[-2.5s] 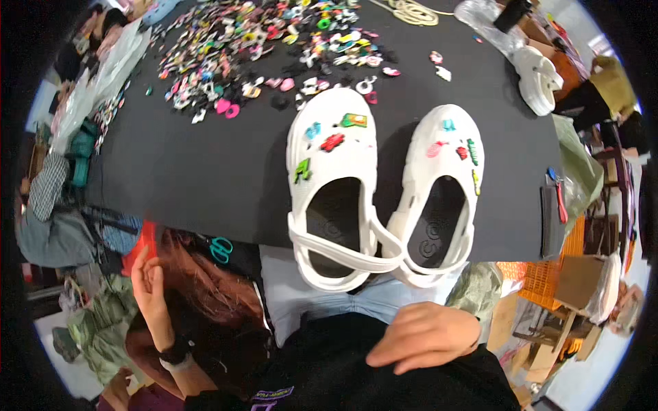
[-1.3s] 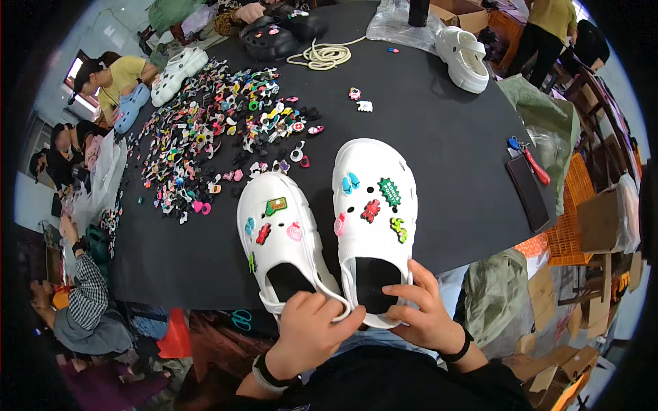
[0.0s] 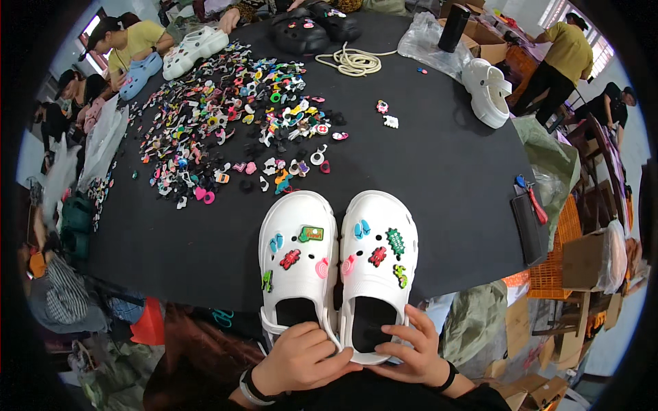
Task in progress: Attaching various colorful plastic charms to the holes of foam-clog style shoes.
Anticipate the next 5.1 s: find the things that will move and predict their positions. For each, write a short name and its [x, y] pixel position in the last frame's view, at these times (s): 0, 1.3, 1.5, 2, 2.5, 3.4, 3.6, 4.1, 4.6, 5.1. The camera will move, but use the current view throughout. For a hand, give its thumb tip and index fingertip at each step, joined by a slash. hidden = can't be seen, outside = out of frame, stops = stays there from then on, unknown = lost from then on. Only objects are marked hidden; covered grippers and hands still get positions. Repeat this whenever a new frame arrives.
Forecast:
white clog with green rectangular charm: [298, 269] [303, 272] [318, 274] [367, 278] [390, 262] [393, 259] [392, 254] [417, 226] stops
white clog with green starburst charm: [377, 272] [376, 269] [387, 258] [386, 210] [349, 202] [348, 189] [350, 195] [346, 223] stops
left hand: [355, 369]/[350, 353] [303, 358]/[258, 301] [322, 366]/[281, 303] [375, 375]/[371, 313] [430, 338]/[440, 292] [286, 194]/[289, 174] [301, 189]/[311, 179] [312, 274]/[306, 244] [321, 256]/[307, 214] [319, 255]/[308, 216]
right hand: [373, 362]/[380, 350] [383, 357]/[417, 296] [401, 367]/[436, 270] [433, 271]/[423, 180] [424, 211]/[359, 175] [398, 317]/[435, 276] [396, 316]/[435, 273] [452, 260]/[462, 215] [466, 247]/[453, 217] [451, 249]/[454, 222]

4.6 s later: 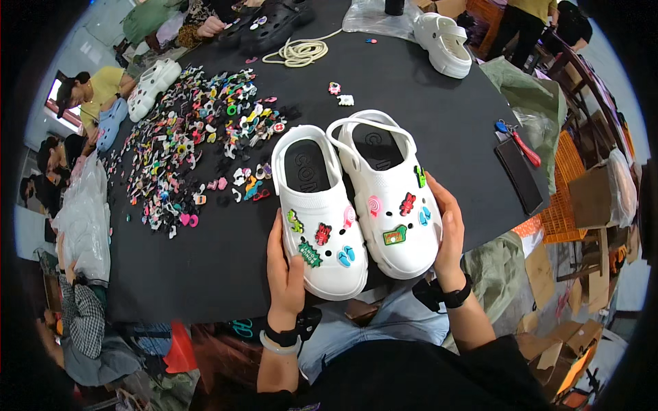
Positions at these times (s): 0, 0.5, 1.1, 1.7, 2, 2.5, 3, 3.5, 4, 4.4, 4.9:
left hand: [297, 252]/[278, 214] [298, 251]/[280, 216] [315, 257]/[278, 217] [287, 250]/[276, 219] [280, 252]/[271, 220] [260, 256]/[277, 217] [283, 253]/[282, 214] [298, 254]/[281, 214] [295, 255]/[281, 215] [288, 254]/[285, 213] [282, 252]/[282, 213]
right hand: [448, 211]/[429, 181] [433, 216]/[431, 186] [423, 216]/[429, 185] [425, 212]/[427, 187] [437, 205]/[425, 187] [477, 191]/[440, 174] [476, 189]/[442, 174] [471, 189]/[436, 170] [462, 192]/[427, 176] [468, 220]/[446, 189] unknown

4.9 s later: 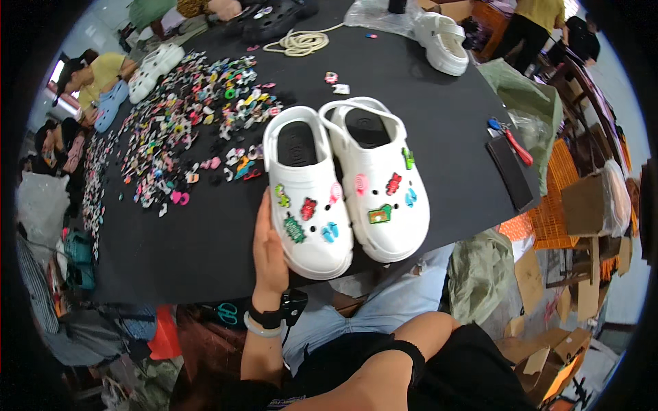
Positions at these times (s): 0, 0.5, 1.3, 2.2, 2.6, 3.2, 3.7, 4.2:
purple charm with black back: hidden hidden hidden [171, 202] [182, 216] [202, 206] [261, 260] hidden
left hand: [269, 229]/[272, 193] [275, 227]/[271, 194] [175, 216]/[172, 202] [164, 211]/[163, 206] [173, 224]/[171, 221] [196, 215]/[196, 209] [250, 273]/[242, 263] [208, 252]/[202, 231]

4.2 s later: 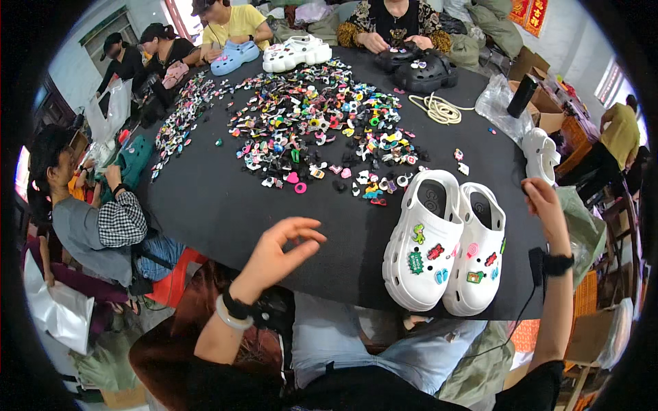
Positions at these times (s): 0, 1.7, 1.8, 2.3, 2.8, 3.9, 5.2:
pink and white figure charm: [459, 155] hidden hidden [494, 163] stops
small white ghost-shaped charm: [464, 169] [461, 167] [461, 167] [497, 169] stops
teal shirt-shaped charm: hidden hidden hidden hidden hidden [268, 172] [398, 263]
left hand: [315, 244]/[316, 225] [292, 206]/[278, 168] [292, 206]/[278, 168] unknown
right hand: [527, 190]/[523, 187] [457, 172]/[453, 159] [457, 173]/[453, 160] [492, 170]/[491, 155] [500, 265]/[495, 248] [496, 269]/[494, 262] [493, 266]/[492, 261]

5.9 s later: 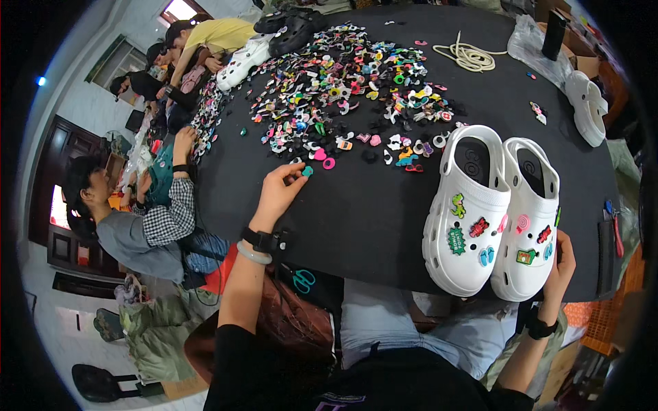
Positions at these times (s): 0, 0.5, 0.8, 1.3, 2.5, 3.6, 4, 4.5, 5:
red glasses-shaped charm: hidden [295, 157] [294, 152] [308, 166] [321, 178] stops
white and black outline charm: hidden hidden hidden hidden [298, 162] [298, 175] stops
left hand: [303, 178]/[302, 165] [307, 159]/[304, 154] [290, 151]/[293, 154] [296, 165]/[305, 162] [295, 157]/[301, 141] [290, 181]/[290, 163] [289, 151]/[291, 134] [281, 160]/[281, 151] [284, 152]/[282, 140]

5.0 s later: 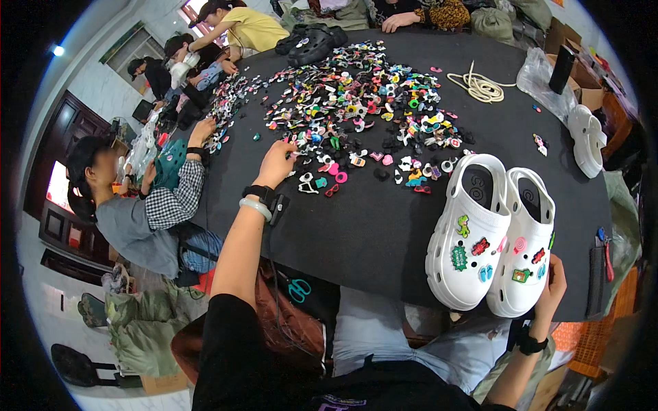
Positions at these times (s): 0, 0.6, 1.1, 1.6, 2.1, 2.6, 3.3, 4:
gray rounded-square charm: hidden [294, 158] [340, 191] [346, 194] stops
small white charm: hidden hidden hidden hidden [298, 143] [300, 161] [310, 163] [378, 215]
left hand: [295, 162]/[294, 150] [291, 162]/[294, 161] [331, 192]/[333, 193] [304, 162]/[302, 158] [297, 149]/[296, 134] [297, 167]/[296, 162] [305, 171]/[306, 167] [361, 222]/[365, 217]

